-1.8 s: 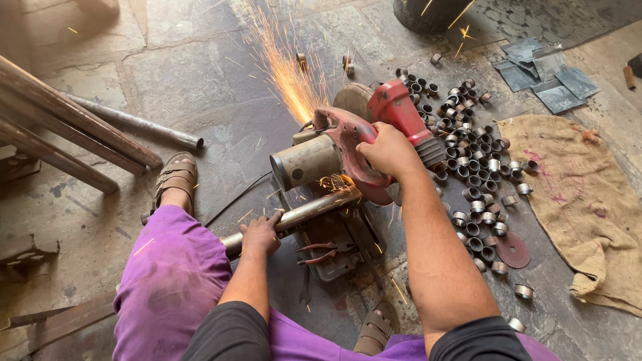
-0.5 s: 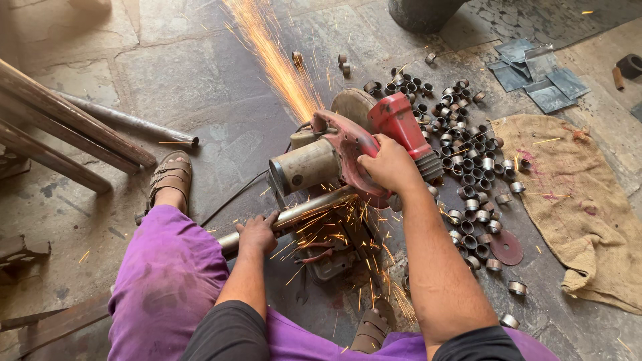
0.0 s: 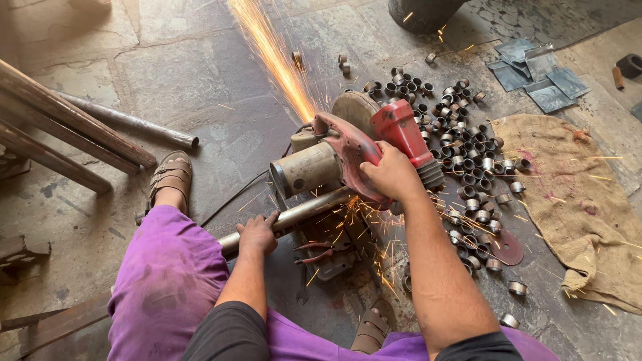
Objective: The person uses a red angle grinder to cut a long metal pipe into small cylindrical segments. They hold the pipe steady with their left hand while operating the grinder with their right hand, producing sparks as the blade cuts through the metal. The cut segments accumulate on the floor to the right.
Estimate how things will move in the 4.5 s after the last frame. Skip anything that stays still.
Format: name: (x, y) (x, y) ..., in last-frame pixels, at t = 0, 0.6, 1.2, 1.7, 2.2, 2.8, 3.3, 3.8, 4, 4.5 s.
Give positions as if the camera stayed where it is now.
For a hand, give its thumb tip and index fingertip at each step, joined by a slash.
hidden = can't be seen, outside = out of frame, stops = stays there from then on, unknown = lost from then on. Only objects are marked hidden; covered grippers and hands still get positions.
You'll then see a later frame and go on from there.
red chop saw: (352, 157) (352, 160) (354, 164) (355, 166) (356, 168) (354, 170) (354, 171) (355, 171) (354, 148) (350, 125)
right hand: (364, 165)/(370, 148) (365, 175)/(372, 153) (368, 181)/(373, 161) (369, 185)/(375, 164) (370, 188)/(377, 168) (370, 191)/(377, 170) (370, 191)/(377, 171) (371, 191)/(376, 170) (365, 153)/(365, 146) (352, 115)/(359, 110)

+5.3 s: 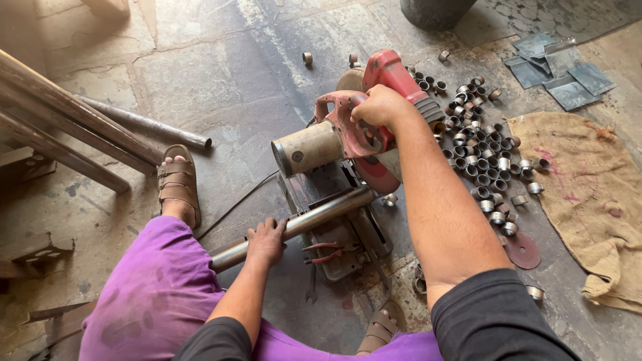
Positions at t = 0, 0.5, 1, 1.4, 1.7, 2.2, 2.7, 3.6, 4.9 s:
red chop saw: (356, 130) (356, 134) (352, 134) (351, 136) (351, 141) (353, 147) (353, 149) (354, 151) (357, 154)
right hand: (356, 122)/(363, 117) (359, 126)/(362, 122) (357, 127)/(359, 123) (356, 129)/(358, 127) (359, 137)/(362, 135) (365, 147)/(366, 142) (366, 148)/(369, 142) (367, 151)/(371, 143) (370, 157)/(373, 145)

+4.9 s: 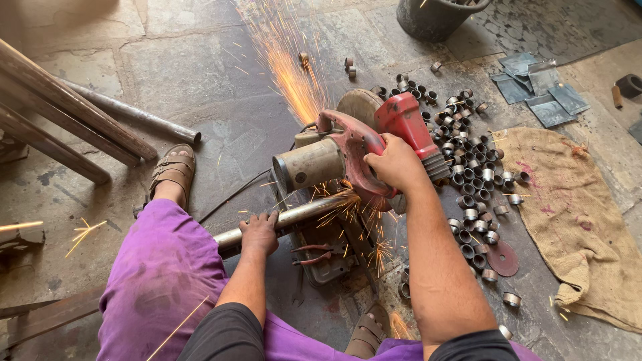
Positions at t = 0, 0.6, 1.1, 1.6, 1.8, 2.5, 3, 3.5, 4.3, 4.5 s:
red chop saw: (356, 154) (355, 157) (356, 158) (357, 161) (357, 162) (357, 167) (355, 168) stops
right hand: (370, 158)/(372, 147) (370, 163)/(374, 150) (370, 167)/(375, 151) (371, 172)/(377, 156) (371, 174)/(377, 158) (372, 181)/(379, 165) (372, 186)/(380, 171) (374, 189)/(382, 174) stops

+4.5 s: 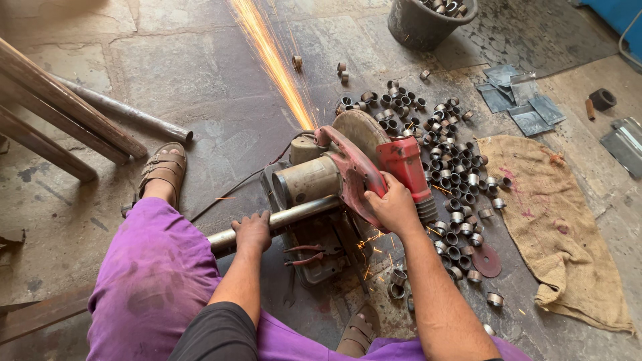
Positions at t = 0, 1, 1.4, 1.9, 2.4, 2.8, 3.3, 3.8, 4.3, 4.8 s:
red chop saw: (350, 172) (351, 174) (350, 170) (347, 134) (345, 131) (344, 136) (344, 136) (342, 137) (342, 144) (342, 145)
long shiny steel pipe: (279, 219) (279, 220) (279, 220) (278, 219) (287, 240) (276, 221) (275, 218) (275, 215) stops
left hand: (261, 233)/(267, 214) (265, 234)/(266, 215) (263, 234)/(265, 219) (262, 235)/(266, 215) (277, 253)/(285, 230) (274, 239)/(273, 208) (264, 231)/(267, 213) (267, 229)/(267, 208) stops
right hand: (367, 193)/(376, 177) (370, 197)/(377, 182) (367, 184)/(374, 167) (352, 123)/(356, 120) (348, 121)/(352, 120) (347, 124)/(351, 122) (348, 127)/(350, 125) (349, 132)/(352, 131) (351, 143)/(353, 140) (352, 143)/(356, 137)

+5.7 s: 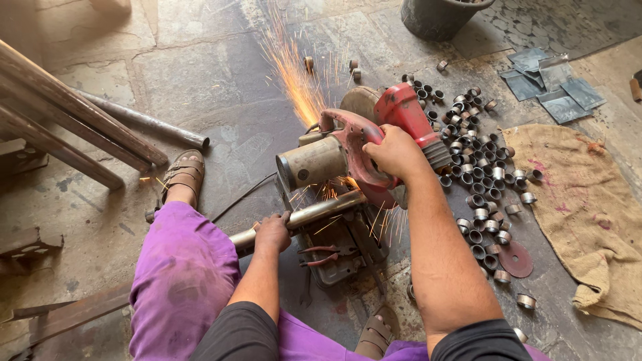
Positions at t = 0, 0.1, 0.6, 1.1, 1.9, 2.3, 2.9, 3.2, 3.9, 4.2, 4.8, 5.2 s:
red chop saw: (358, 149) (358, 149) (358, 151) (359, 152) (359, 154) (360, 157) (360, 162) (361, 164) (361, 166) (361, 168) stops
right hand: (368, 148)/(375, 142) (367, 148)/(374, 141) (368, 150)/(376, 144) (371, 154)/(377, 148) (372, 161)/(379, 149) (372, 165)/(380, 152) (374, 173)/(380, 158) (374, 176)/(381, 161) (375, 182)/(382, 167) (374, 185)/(382, 170) (375, 188)/(385, 174) (376, 190)/(385, 176)

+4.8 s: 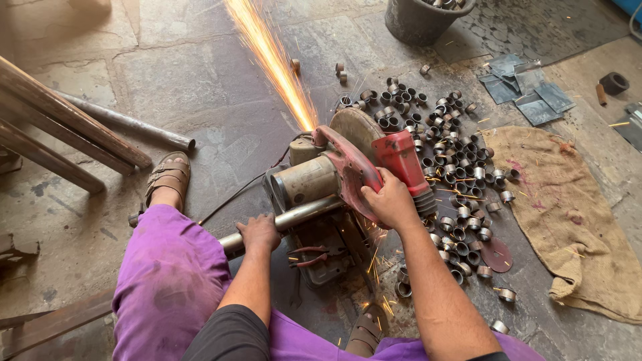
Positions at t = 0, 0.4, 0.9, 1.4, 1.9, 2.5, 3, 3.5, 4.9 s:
red chop saw: (348, 171) (348, 172) (348, 173) (351, 174) (347, 154) (342, 130) stops
long shiny steel pipe: (284, 221) (284, 221) (283, 220) (286, 220) (286, 220) (286, 228) (281, 219) (279, 214) (263, 208)
left hand: (274, 233)/(272, 220) (280, 234)/(270, 218) (279, 235)/(269, 218) (280, 237)/(270, 218) (272, 237)/(270, 205) (268, 243)/(277, 222) (268, 233)/(278, 208) (266, 231)/(268, 206) (248, 229)/(252, 203)
right hand: (363, 188)/(373, 174) (364, 190)/(372, 176) (365, 191)/(374, 175) (368, 194)/(377, 178) (355, 154)/(362, 147) (342, 120)/(348, 119) (340, 122)/(345, 119) stops

